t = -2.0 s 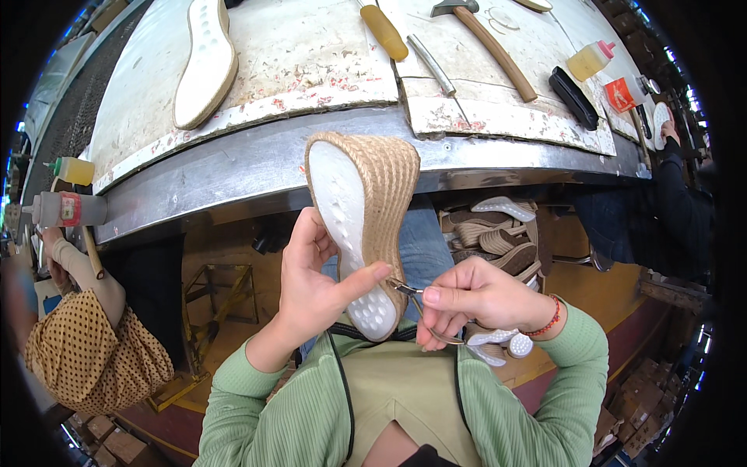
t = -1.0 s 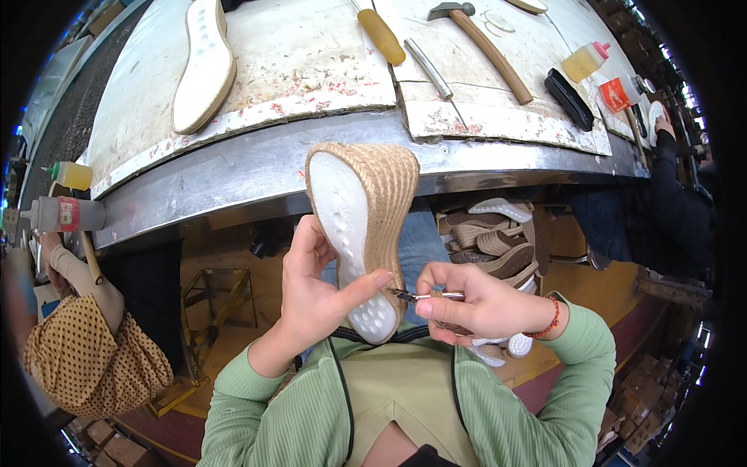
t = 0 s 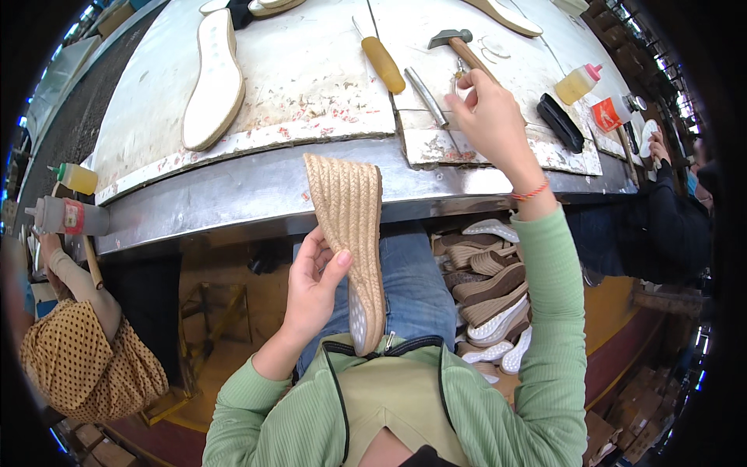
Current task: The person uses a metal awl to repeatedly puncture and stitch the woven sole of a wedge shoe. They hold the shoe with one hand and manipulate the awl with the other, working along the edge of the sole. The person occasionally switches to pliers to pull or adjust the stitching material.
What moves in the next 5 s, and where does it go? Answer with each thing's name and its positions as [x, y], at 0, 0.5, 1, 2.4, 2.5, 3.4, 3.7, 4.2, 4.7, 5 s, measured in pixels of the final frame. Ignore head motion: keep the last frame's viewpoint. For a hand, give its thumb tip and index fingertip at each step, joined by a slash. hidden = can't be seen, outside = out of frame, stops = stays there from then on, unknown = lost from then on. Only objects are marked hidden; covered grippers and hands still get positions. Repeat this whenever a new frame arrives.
steel-handled awl: [433, 107] [466, 177] [424, 247] [426, 250] [426, 249] [428, 253] [433, 259] [432, 258] [435, 257] [433, 251]
left hand: [351, 254]/[335, 221] [378, 295]/[329, 230] [364, 293]/[322, 245] [351, 280]/[311, 239] [350, 280]/[312, 238] stops
right hand: [452, 102]/[465, 88] [433, 221]/[432, 183] [392, 271]/[404, 247] [389, 274]/[403, 252] [389, 274]/[403, 252] [387, 276]/[405, 253] [383, 279]/[405, 258] [385, 279]/[406, 256] [390, 276]/[412, 253] [391, 270]/[410, 248]

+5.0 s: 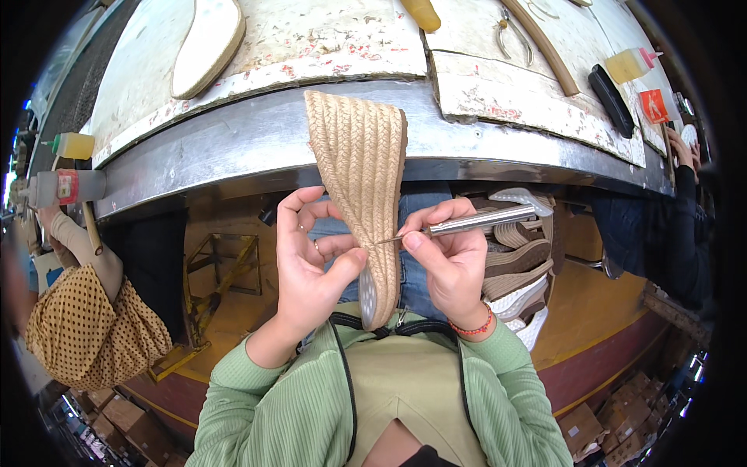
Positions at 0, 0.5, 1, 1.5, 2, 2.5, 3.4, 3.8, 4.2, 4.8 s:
steel-handled awl: [463, 224] [457, 205] [459, 206] [468, 231] [472, 243] [466, 237] [456, 219] [458, 222] [461, 286] [460, 231]
right hand: [410, 239]/[435, 216] [402, 233]/[423, 205] [405, 232]/[426, 204] [401, 246]/[432, 225] [408, 251]/[440, 230] [399, 246]/[429, 224] [404, 241]/[426, 216] [407, 241]/[433, 215] [396, 264]/[421, 263] [401, 242]/[427, 223]

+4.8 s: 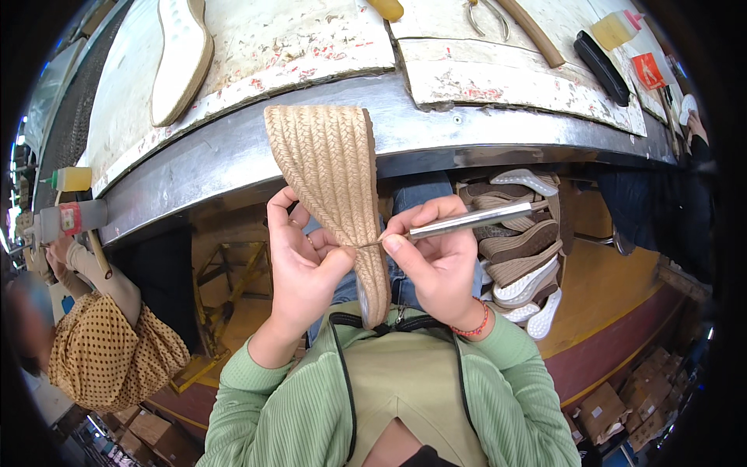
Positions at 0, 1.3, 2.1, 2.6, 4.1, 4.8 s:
steel-handled awl: [451, 224] [437, 207] [440, 241] [446, 223] [452, 230] [448, 209]
right hand: [391, 241]/[415, 219] [385, 236]/[406, 203] [392, 250]/[421, 233] [395, 239]/[423, 214] [384, 248]/[415, 223] [395, 230]/[422, 201]

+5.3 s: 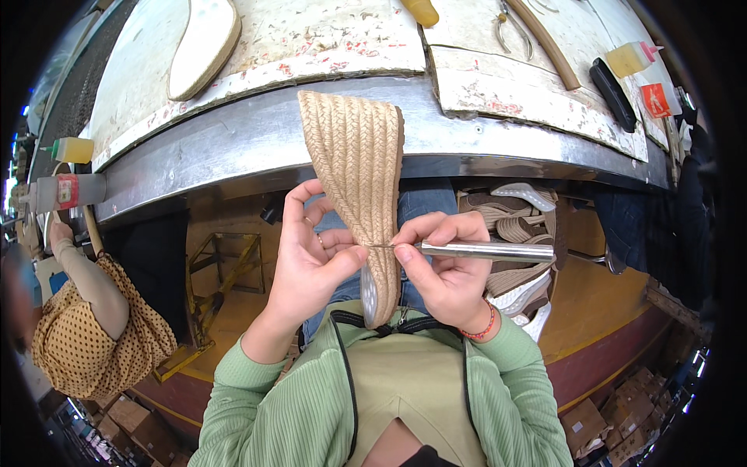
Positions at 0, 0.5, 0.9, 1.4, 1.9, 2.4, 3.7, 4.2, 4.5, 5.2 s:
steel-handled awl: [467, 250] [469, 235] [460, 288] [463, 282] [469, 261] [468, 242] [471, 242] [465, 284] [464, 288] [467, 270]
right hand: [404, 252]/[433, 235] [405, 244]/[442, 222] [393, 260]/[429, 257] [391, 259]/[423, 254] [401, 254]/[436, 240] [399, 246]/[433, 225] [410, 250]/[443, 230] [400, 265]/[436, 259] [397, 264]/[433, 261] [401, 260]/[432, 249]

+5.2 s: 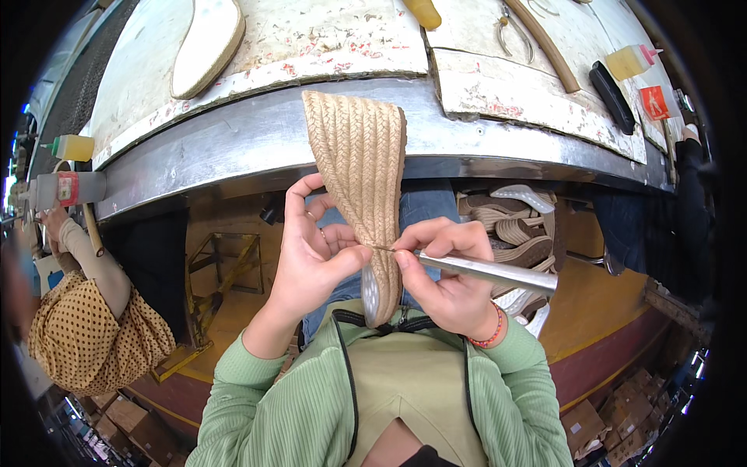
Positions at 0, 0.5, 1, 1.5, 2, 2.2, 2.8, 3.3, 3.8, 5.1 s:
woven jute wedge sole: [365, 193] [364, 192] [361, 194] [361, 195] [377, 166] [374, 179] [358, 53] [382, 46] [373, 41] [373, 31]
steel-handled awl: [467, 267] [473, 257] [432, 325] [446, 305] [579, 255] [627, 246] [439, 119] [539, 6] outside outside
left hand: [366, 247]/[326, 176] [368, 244]/[326, 178] [368, 237]/[322, 173] [326, 212]/[367, 175] [298, 145]/[400, 168] [325, 122]/[416, 178] [297, 28]/outside [346, 12]/outside [359, 36]/outside [367, 29]/outside
right hand: [402, 258]/[432, 247] [408, 255]/[442, 240] [392, 277]/[408, 285] [397, 271]/[423, 277] [537, 210]/[540, 183] [547, 229]/[570, 165] [412, 112]/[447, 80] outside [406, 3]/outside [402, 9]/outside

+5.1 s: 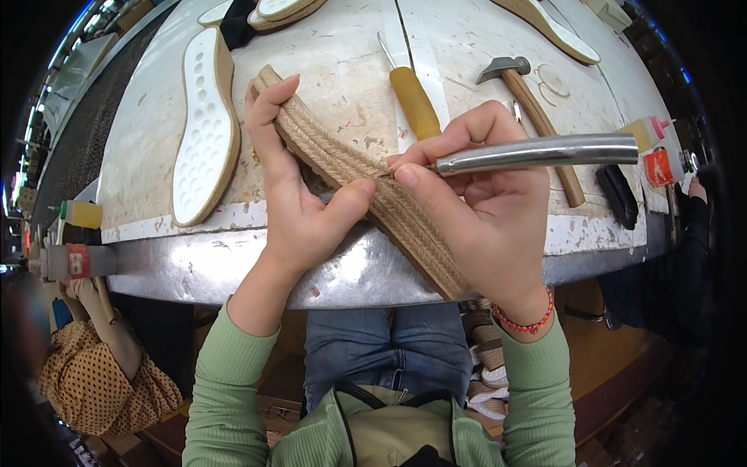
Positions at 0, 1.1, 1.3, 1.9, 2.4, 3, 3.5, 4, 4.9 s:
steel-handled awl: [508, 155] [509, 155] [505, 154] [508, 165] [509, 180] [514, 163] [514, 183] stops
right hand: [405, 172]/[437, 149] [407, 171]/[439, 149] [402, 170]/[434, 147] [407, 178]/[433, 154] [403, 186]/[428, 164] [405, 179]/[426, 156] [405, 189]/[426, 169] [405, 187]/[427, 167] [406, 184]/[432, 166]

